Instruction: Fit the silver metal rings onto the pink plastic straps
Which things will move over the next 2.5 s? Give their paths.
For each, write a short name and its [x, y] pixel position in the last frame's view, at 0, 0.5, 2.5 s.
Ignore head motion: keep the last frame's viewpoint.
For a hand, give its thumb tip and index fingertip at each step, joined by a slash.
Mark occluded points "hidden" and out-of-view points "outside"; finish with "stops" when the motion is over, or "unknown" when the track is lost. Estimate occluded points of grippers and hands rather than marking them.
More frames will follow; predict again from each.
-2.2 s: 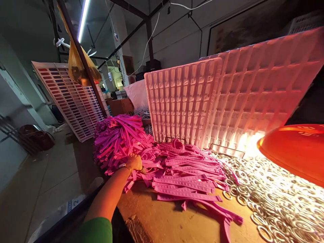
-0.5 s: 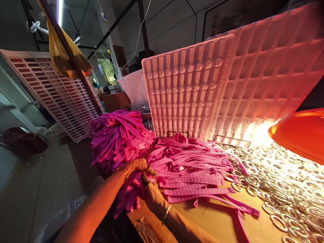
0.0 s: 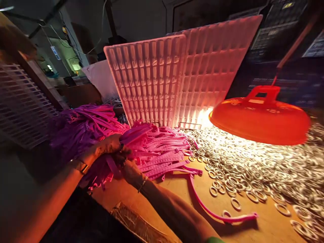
bunch of pink plastic straps: [122, 148] [161, 155] [162, 145]
pink plastic strap: [207, 210] [207, 210] [222, 155]
right hand: [116, 154]/[112, 156] [181, 165]/[180, 172] [267, 160]/[260, 157]

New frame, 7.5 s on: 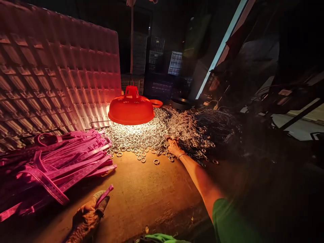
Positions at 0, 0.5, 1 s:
pink plastic strap: [103, 197] [103, 206] [110, 195]
left hand: [108, 197]/[107, 197] [119, 187]/[122, 186] [112, 185]/[120, 185]

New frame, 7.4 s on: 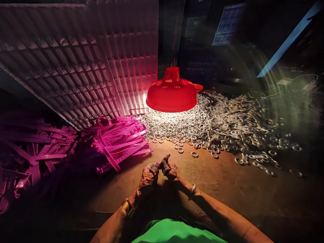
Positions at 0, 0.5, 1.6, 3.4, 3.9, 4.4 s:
pink plastic strap: [156, 169] [160, 175] [145, 224] [161, 203] stops
pink plastic strap: hidden hidden hidden [112, 160] [111, 164] [127, 175]
linked silver metal rings: [164, 163] [165, 167] [170, 200] [197, 197] stops
left hand: [162, 163]/[161, 171] [166, 168]/[163, 175] [177, 201]/[170, 211] [101, 159]/[106, 159] [119, 154]/[116, 157] [144, 174]/[148, 163]
right hand: [162, 164]/[162, 165] [163, 166]/[167, 168] [173, 216]/[173, 207] unknown

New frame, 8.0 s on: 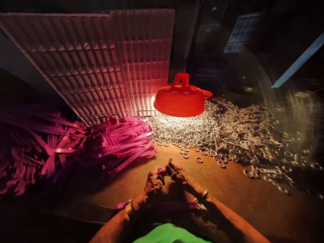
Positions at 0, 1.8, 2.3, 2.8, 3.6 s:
pink plastic strap: [158, 173] [161, 170] [163, 174] [155, 207] [152, 224]
linked silver metal rings: hidden [170, 166] [169, 167] [178, 196] [175, 207]
left hand: [166, 174]/[165, 175] [164, 169]/[163, 175] [168, 171]/[166, 176] [178, 192]/[167, 199] [181, 204]/[174, 215]

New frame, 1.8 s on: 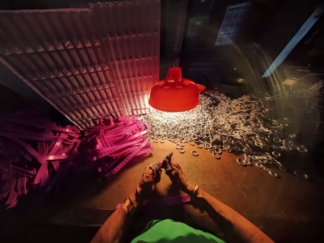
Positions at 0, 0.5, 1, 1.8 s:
pink plastic strap: [157, 167] [159, 171] [152, 205] [150, 222]
linked silver metal rings: [166, 163] [165, 164] [174, 192] [172, 203]
left hand: [159, 167]/[159, 172] [163, 167]/[163, 173] [173, 188]/[164, 196] [176, 199]/[171, 210]
right hand: [165, 166]/[159, 164] [164, 162]/[166, 165] [175, 204]/[173, 201] [176, 219]/[172, 209]

